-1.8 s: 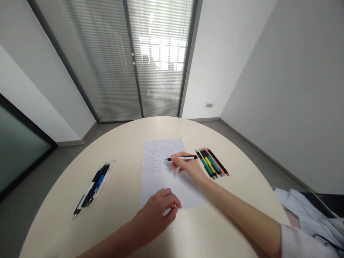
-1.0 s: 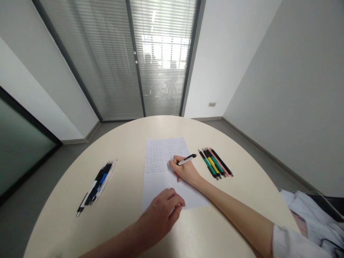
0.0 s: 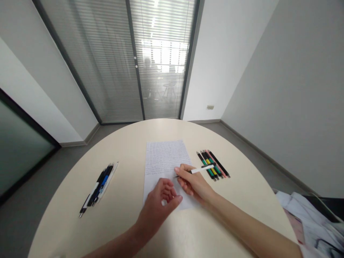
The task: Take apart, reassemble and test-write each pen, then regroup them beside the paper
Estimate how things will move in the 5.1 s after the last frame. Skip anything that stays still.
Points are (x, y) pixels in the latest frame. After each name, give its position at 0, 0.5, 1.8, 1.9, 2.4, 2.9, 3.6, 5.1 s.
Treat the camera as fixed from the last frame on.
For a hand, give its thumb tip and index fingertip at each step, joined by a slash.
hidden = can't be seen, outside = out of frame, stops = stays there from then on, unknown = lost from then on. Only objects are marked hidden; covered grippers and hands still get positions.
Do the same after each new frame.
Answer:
white pen with black grip: (196, 171) (185, 177) (187, 179) (202, 162) (224, 162) stops
white retractable pen: (109, 179) (109, 179) (109, 179) (109, 179) (109, 179) (109, 179) (108, 184) (177, 171)
left hand: (179, 198)/(175, 190) (170, 181)/(167, 189) (172, 180)/(169, 174) (171, 181)/(168, 173) (172, 186)/(168, 179) (176, 191)/(173, 186) (114, 165)/(111, 170) (160, 174)/(160, 172)
right hand: (175, 168)/(183, 177) (194, 169)/(185, 174) (195, 178)/(187, 176) (206, 166)/(201, 165) (224, 161)/(223, 161) (223, 159)/(223, 161) (187, 188)/(186, 195) (192, 171)/(186, 170)

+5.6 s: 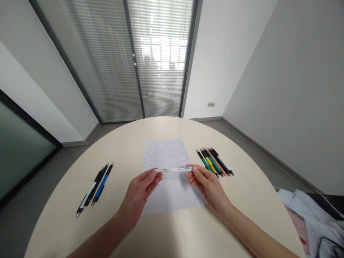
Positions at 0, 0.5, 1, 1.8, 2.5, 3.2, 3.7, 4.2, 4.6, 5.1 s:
white retractable pen: (175, 170) (187, 179) (188, 183) (186, 183) (187, 184) (187, 186) (190, 188) (189, 188) (189, 187) (193, 181)
left hand: (158, 171)/(159, 171) (166, 183)/(166, 180) (163, 184)/(164, 194) (166, 186)/(164, 193) (165, 186)/(163, 197) (169, 191)/(168, 196) (168, 190)/(163, 205) (169, 190)/(167, 198) (170, 191)/(167, 194) (167, 190)/(166, 190)
right hand: (192, 168)/(186, 167) (185, 179)/(179, 176) (181, 182)/(179, 184) (181, 182)/(178, 184) (182, 183)/(180, 183) (184, 185)/(183, 188) (185, 190)/(185, 191) (185, 188)/(185, 190) (187, 186)/(186, 188) (187, 182)/(185, 181)

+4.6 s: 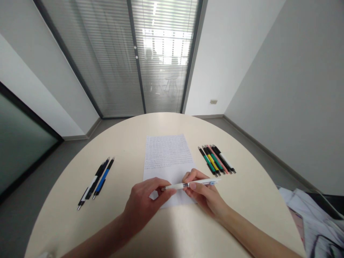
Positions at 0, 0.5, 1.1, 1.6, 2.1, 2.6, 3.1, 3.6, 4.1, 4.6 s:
white retractable pen: (192, 184) (197, 178) (196, 176) (197, 177) (205, 172) (198, 176) (198, 176) (205, 171) (211, 166) (213, 182)
white pen grip section: hidden (172, 184) (171, 184) (171, 185) (168, 181) (170, 181) (170, 181) (169, 181) (155, 172) hidden
pen ink refill: hidden hidden hidden hidden (186, 178) (186, 178) (186, 178) (186, 178) (189, 168) (183, 172)
left hand: (172, 187)/(169, 191) (169, 186)/(167, 186) (169, 186)/(168, 186) (168, 187)/(168, 187) (165, 182)/(164, 182) (167, 183)/(165, 183) (167, 183)/(165, 183) (166, 183)/(164, 182) (157, 177)/(157, 172) (163, 174)/(162, 183)
right hand: (189, 183)/(188, 185) (189, 179)/(187, 177) (190, 178)/(190, 176) (191, 179)/(190, 178) (196, 175)/(196, 175) (188, 178)/(188, 177) (189, 178)/(189, 177) (196, 174)/(195, 174) (203, 166)/(202, 165) (194, 180)/(191, 179)

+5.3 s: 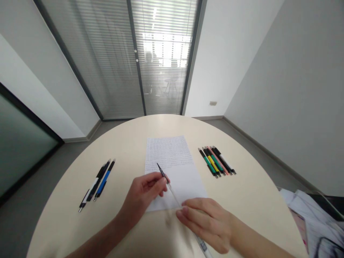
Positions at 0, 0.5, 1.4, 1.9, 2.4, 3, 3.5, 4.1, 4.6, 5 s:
white retractable pen: (200, 242) (201, 204) (175, 178) (178, 184) (176, 179) (190, 175) (189, 179) (181, 200) stops
pen ink refill: (169, 186) (164, 181) (163, 186) (163, 186) (163, 186) (163, 186) (169, 189) (159, 178) (171, 187) (174, 190)
left hand: (169, 181)/(168, 188) (163, 184)/(160, 189) (174, 198)/(169, 205) (169, 251)/outside (171, 251)/outside (173, 207)/(167, 216) (165, 192)/(161, 197) (163, 183)/(167, 183) (171, 192)/(177, 190) (170, 189)/(173, 183)
right hand: (193, 221)/(179, 214) (195, 197)/(187, 189) (175, 194)/(170, 183) (182, 242)/(187, 244) (177, 184)/(178, 172) (190, 181)/(192, 162) (188, 186)/(186, 173) (182, 205)/(175, 197) (182, 204)/(175, 194) (180, 205)/(174, 195)

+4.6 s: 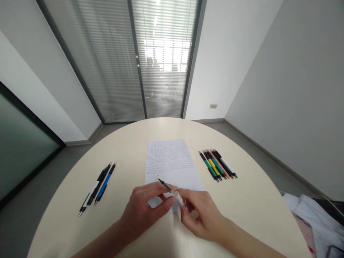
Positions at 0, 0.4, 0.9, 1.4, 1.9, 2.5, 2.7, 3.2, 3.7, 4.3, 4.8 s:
white retractable pen: (181, 201) (181, 202) (181, 198) (185, 199) (183, 204) (183, 203) (183, 202) (188, 190) (185, 181) stops
white pen grip section: (157, 177) (160, 178) (163, 178) (165, 179) (157, 174) (158, 174) (156, 171) (157, 174) (163, 181) (166, 184) hidden
pen ink refill: (171, 191) (174, 194) (177, 190) (180, 184) (170, 187) (168, 187) (169, 186) (172, 181) hidden hidden hidden
left hand: (171, 196)/(177, 193) (170, 193)/(173, 187) (168, 191)/(169, 182) (163, 183)/(168, 172) (156, 174)/(158, 170) (156, 174)/(157, 169) (157, 170)/(154, 165) (162, 175)/(154, 170) (168, 183)/(163, 179) (170, 188)/(165, 184) (171, 188)/(166, 184)
right hand: (182, 208)/(175, 198) (181, 209)/(174, 198) (183, 205)/(175, 194) (185, 206)/(182, 201) (185, 214)/(175, 205) (186, 213)/(171, 200) (187, 212)/(172, 198) (189, 193)/(177, 180) (192, 183)/(191, 181) (193, 178)/(193, 188) (191, 184)/(192, 185)

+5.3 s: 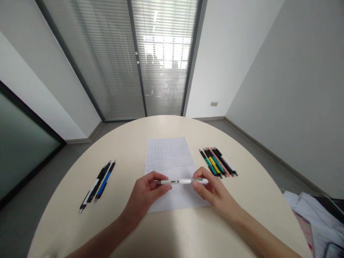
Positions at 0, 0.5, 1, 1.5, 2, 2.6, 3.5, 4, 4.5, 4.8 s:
white retractable pen: (184, 181) (183, 180) (181, 178) (181, 179) (182, 184) (183, 184) (191, 162) (189, 162) (182, 158) (184, 161)
left hand: (172, 186)/(166, 183) (170, 184)/(164, 180) (169, 181)/(163, 178) (169, 182)/(163, 180) (171, 187)/(165, 183) (174, 192)/(169, 190) (174, 207)/(179, 195) stops
right hand: (192, 181)/(194, 183) (192, 178)/(190, 183) (194, 175)/(193, 180) (195, 176)/(194, 178) (196, 173)/(204, 197) (196, 171)/(191, 176) (206, 144)/(201, 159) (198, 143)/(194, 156) (174, 155)/(173, 161) (170, 162)/(173, 165)

